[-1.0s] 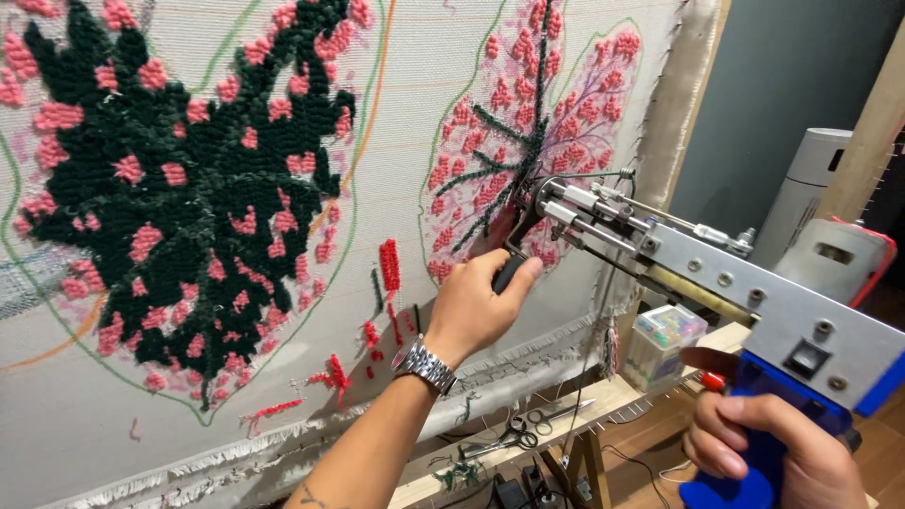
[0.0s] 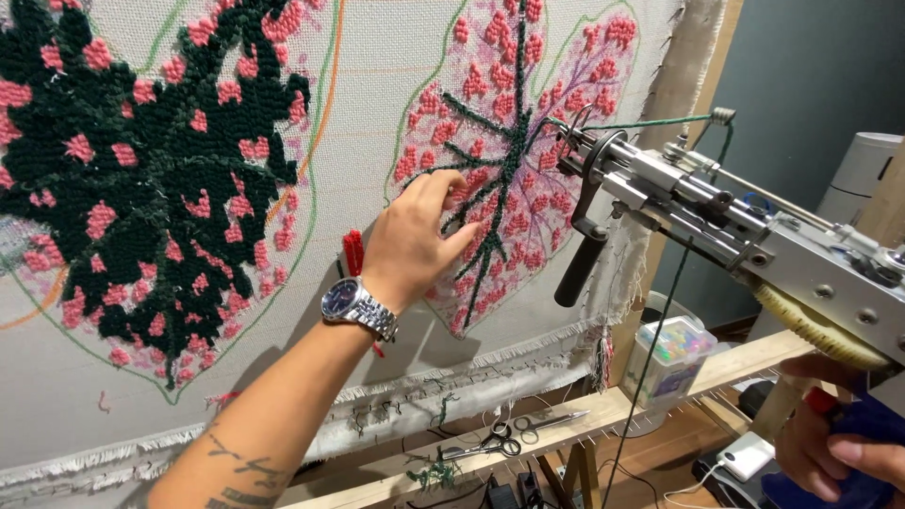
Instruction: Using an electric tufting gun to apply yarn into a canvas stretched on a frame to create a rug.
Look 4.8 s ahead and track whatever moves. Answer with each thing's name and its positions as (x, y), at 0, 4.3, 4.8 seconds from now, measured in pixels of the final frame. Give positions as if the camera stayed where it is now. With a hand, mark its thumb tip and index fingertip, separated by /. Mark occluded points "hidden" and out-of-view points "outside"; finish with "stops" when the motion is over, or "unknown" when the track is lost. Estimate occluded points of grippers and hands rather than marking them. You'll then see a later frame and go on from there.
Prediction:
electric tufting gun: (771, 262) (808, 229) (783, 246)
dark green yarn strand: (676, 283) (719, 270) (682, 283)
left hand: (480, 224)/(459, 180) (468, 237)/(495, 179) (467, 230)/(481, 156)
right hand: (818, 435)/(802, 420) (890, 414)/(826, 339) unknown

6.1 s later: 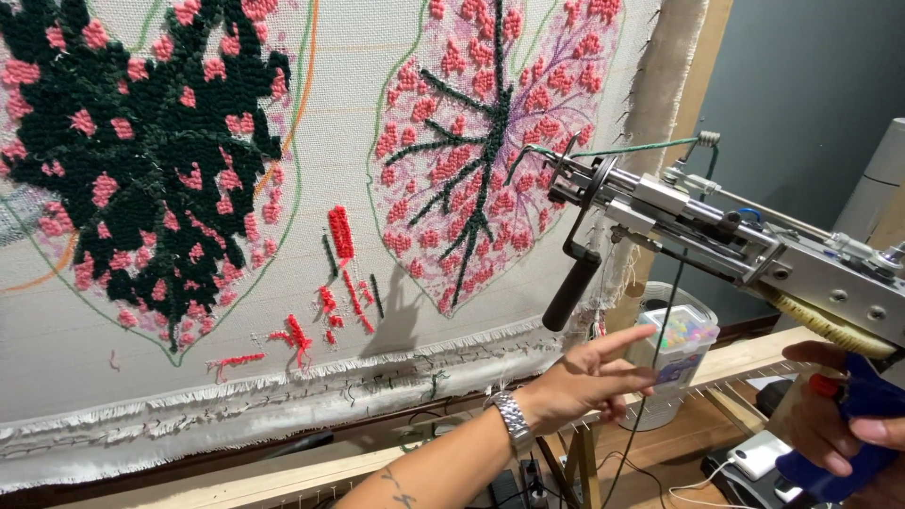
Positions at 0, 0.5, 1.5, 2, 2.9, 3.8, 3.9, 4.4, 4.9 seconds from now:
electric tufting gun: (785, 269) (753, 272) (724, 285) (713, 291) (708, 290) (725, 286) (723, 292) (738, 288) (749, 290)
dark green yarn strand: (670, 300) (653, 311) (606, 310) (590, 316) (588, 315) (611, 319) (610, 323) (624, 318) (621, 320)
left hand: (644, 380)/(657, 335) (653, 384)/(672, 392) (457, 185)/(460, 171) (455, 165)/(465, 154) (440, 178)/(448, 164) (512, 267)/(544, 274) (552, 302)/(582, 295) (624, 347)/(644, 360) (614, 363)/(627, 378)
right hand: (850, 411)/(787, 351) (827, 413)/(763, 357) (808, 412)/(753, 361) (796, 417)/(746, 362) (797, 416)/(745, 362) (819, 413)/(747, 359) (814, 417)/(745, 362) (826, 414)/(752, 359) (838, 418)/(763, 357)

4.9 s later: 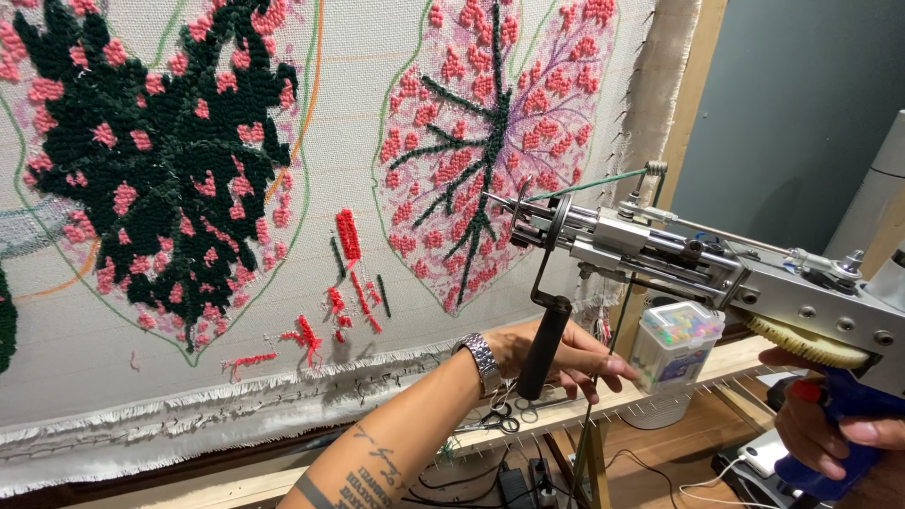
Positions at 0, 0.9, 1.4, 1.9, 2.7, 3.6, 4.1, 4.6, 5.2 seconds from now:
electric tufting gun: (749, 287) (716, 282) (676, 287) (690, 290) (696, 288) (695, 287) (675, 279) (686, 288) (717, 301)
dark green yarn strand: (621, 318) (615, 318) (609, 322) (605, 326) (607, 326) (600, 327) hidden hidden (621, 329)
left hand: (614, 361)/(627, 375) (512, 290)/(572, 340) (512, 292)/(528, 343) (510, 290)/(523, 338) (515, 296)/(524, 344) (514, 297)/(518, 348) (522, 297)/(535, 346) (547, 299)/(561, 348) (556, 305)/(569, 355)
right hand: (838, 413)/(765, 354) (814, 409)/(759, 364) unknown

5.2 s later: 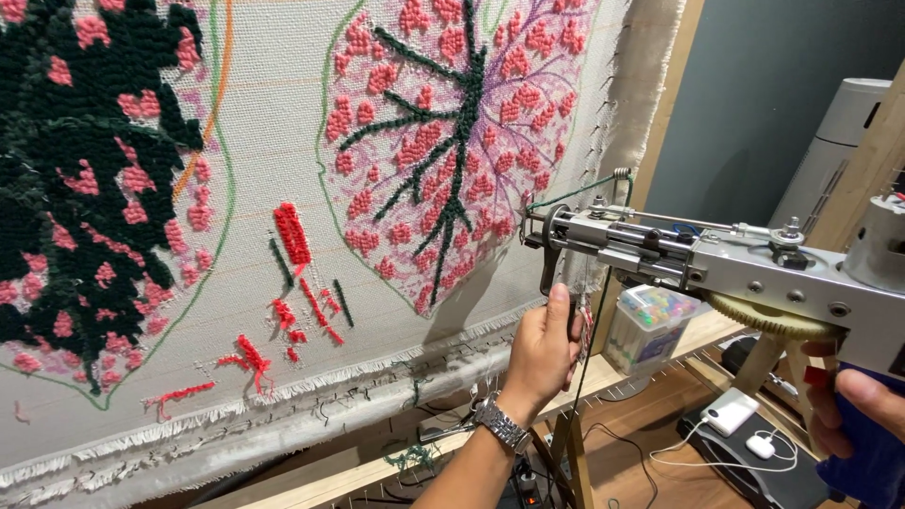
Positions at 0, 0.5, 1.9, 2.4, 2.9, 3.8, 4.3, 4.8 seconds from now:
electric tufting gun: (710, 271) (704, 269) (638, 299) (646, 299) (637, 308) (634, 295) (631, 293) (630, 284)
dark green yarn strand: (601, 304) (594, 305) (539, 297) (575, 307) (582, 321) (555, 301) (576, 308) (560, 300)
left hand: (558, 291)/(572, 344) (553, 287)/(567, 339) (501, 256)/(492, 302) (501, 257)/(495, 302) (495, 259)/(491, 301) (493, 251)/(489, 290) (491, 247)/(487, 291) (491, 244)/(485, 288)
right hand: (843, 377)/(812, 378) (833, 375)/(798, 372) (803, 347)/(815, 318) (674, 400)/(684, 383) (678, 424)/(690, 381) (677, 409)/(698, 360) (679, 407)/(693, 368) (679, 402)/(700, 351)

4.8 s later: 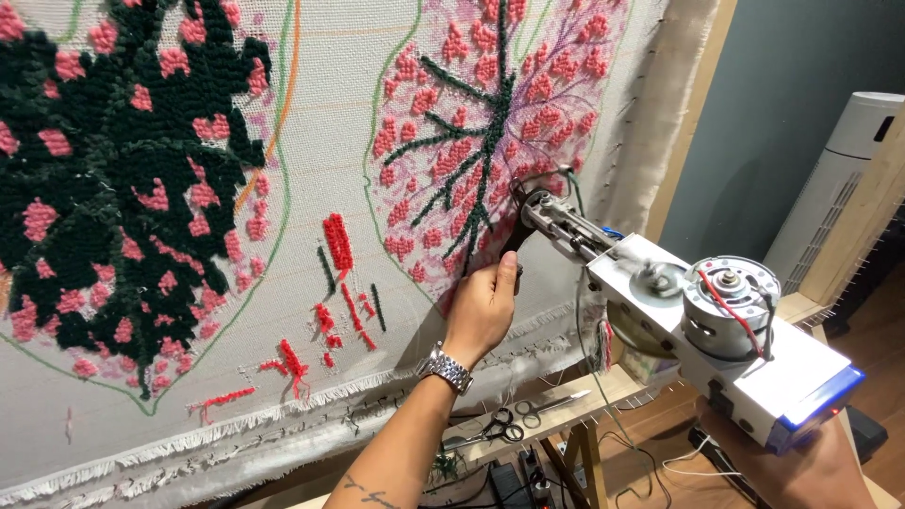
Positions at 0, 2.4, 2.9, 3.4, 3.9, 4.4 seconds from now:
electric tufting gun: (651, 297) hidden (750, 246) (789, 229) (804, 229) (802, 223)
dark green yarn strand: (578, 311) hidden (656, 288) (703, 271) (709, 271) (710, 266)
left hand: (513, 256)/(505, 298) (575, 254)/(563, 257) (541, 152)/(537, 150) (539, 197)/(533, 181) (535, 223)/(542, 218) (549, 274)/(526, 262)

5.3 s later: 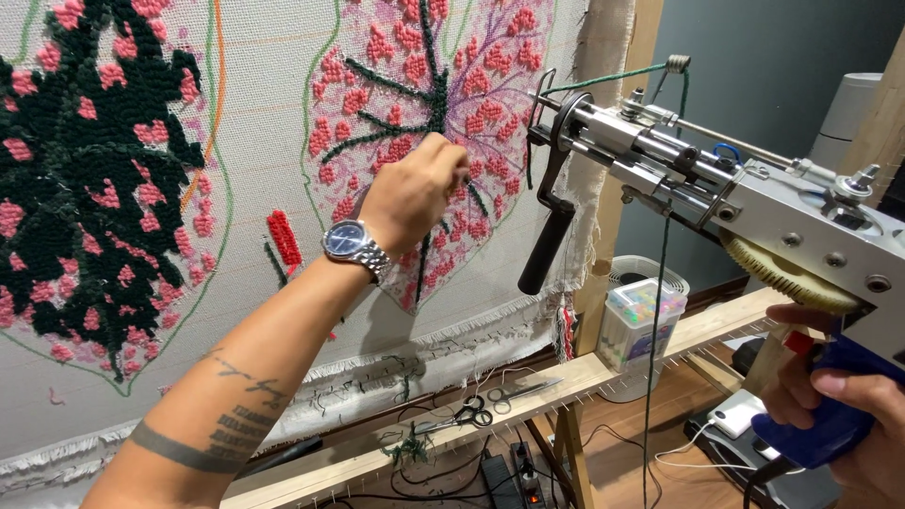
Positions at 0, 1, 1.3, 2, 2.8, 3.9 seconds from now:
electric tufting gun: (747, 212) (732, 223) (713, 232) (701, 254) (674, 255) (622, 266)
dark green yarn strand: (663, 257) (645, 267) (631, 275) (583, 291) (571, 296) (542, 287)
left hand: (459, 167)/(457, 163) (484, 215)/(467, 222) (500, 255)/(491, 246) (564, 302)/(598, 293) (576, 301)/(574, 313) (539, 266)/(542, 259)
right hand: (824, 379)/(778, 330) (811, 378)/(772, 334) (801, 380)/(756, 334) (802, 379)/(750, 338) (758, 369)/(747, 346) (670, 382)/(678, 358)

